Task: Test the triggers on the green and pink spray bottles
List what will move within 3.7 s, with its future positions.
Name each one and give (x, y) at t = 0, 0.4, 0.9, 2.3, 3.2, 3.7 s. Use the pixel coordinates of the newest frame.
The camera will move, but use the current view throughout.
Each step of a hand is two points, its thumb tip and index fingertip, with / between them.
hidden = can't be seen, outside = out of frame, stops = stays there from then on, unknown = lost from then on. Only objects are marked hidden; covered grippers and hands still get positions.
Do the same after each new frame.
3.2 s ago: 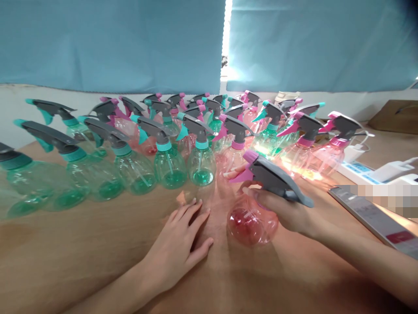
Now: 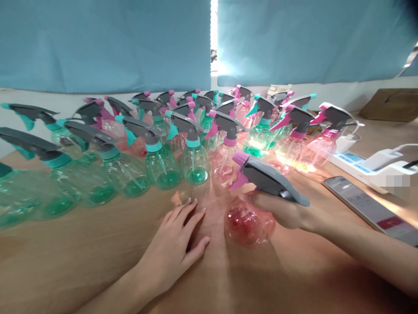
pink spray bottle with grey head: (253, 208) (253, 207) hidden (257, 152) (260, 149) (260, 149)
left hand: (205, 236)/(205, 212) (205, 236)/(205, 213) (204, 234)/(206, 212) (247, 226)/(255, 213) (274, 219)/(283, 208) (275, 217)/(285, 209)

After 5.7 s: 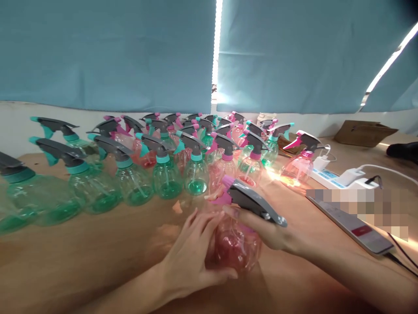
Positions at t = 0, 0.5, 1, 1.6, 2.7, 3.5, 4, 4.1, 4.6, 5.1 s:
pink spray bottle with grey head: (240, 232) (228, 212) (229, 208) stops
left hand: (238, 279)/(228, 218) (214, 260)/(212, 216) (211, 258)/(212, 218) (209, 256)/(211, 218) (209, 255)/(213, 221) stops
right hand: (222, 208)/(224, 214) (217, 198)/(209, 195) (216, 198)/(217, 204) (216, 198)/(237, 205) (218, 202)/(204, 182) (222, 202)/(210, 188) (227, 205)/(217, 207) (227, 204)/(222, 212) (233, 205)/(233, 209) (234, 204)/(247, 205)

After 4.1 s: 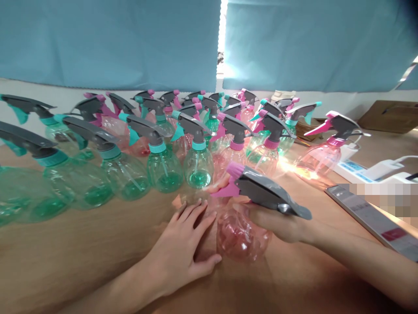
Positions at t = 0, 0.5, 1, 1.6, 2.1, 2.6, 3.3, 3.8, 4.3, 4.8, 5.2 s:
right hand: (239, 210)/(233, 222) (247, 212)/(249, 221) (248, 210)/(268, 214) (247, 211)/(261, 222) (242, 207)/(260, 216) (239, 207)/(243, 223) (242, 206)/(222, 198) (248, 208)/(256, 218) (252, 211)/(266, 218) (242, 206)/(237, 214) (243, 205)/(239, 209)

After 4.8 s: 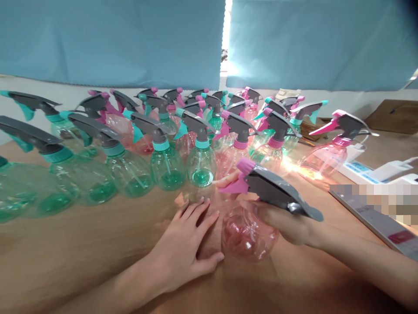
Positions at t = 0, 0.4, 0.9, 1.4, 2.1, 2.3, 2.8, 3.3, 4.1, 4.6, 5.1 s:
right hand: (246, 205)/(241, 213) (247, 204)/(242, 208) (243, 203)/(247, 214) (242, 204)/(248, 214) (256, 210)/(275, 215) (254, 210)/(273, 216) (253, 207)/(263, 221) (245, 206)/(248, 216) (251, 206)/(228, 192) (257, 209)/(265, 206) (250, 207)/(256, 212)

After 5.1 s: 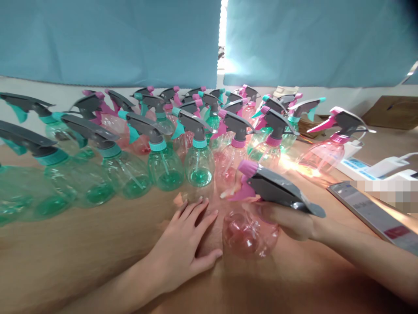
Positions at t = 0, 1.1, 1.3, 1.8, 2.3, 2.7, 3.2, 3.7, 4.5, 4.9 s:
pink spray bottle with grey head: (254, 217) (279, 216) (305, 194) (301, 157) (292, 151) stops
pink spray bottle with grey head: (330, 148) (330, 148) (330, 148) (330, 148) (330, 148) (330, 148) (328, 141) (363, 148) (235, 237) (218, 260)
left hand: (216, 250)/(217, 215) (226, 241)/(227, 213) (245, 238)/(246, 212) (284, 231)/(283, 207) (284, 230)/(282, 206) (282, 228)/(284, 206) (289, 221)/(293, 204) (293, 223)/(300, 208) (245, 275)/(229, 208) (222, 294)/(214, 227)
right hand: (248, 206)/(254, 212) (281, 214)/(279, 202) (310, 186)/(308, 180) (304, 143)/(303, 144) (293, 137)/(296, 135) (320, 145)/(316, 138) (332, 134)/(338, 130) (375, 135)/(373, 136) (247, 237)/(245, 218) (192, 301)/(206, 248)

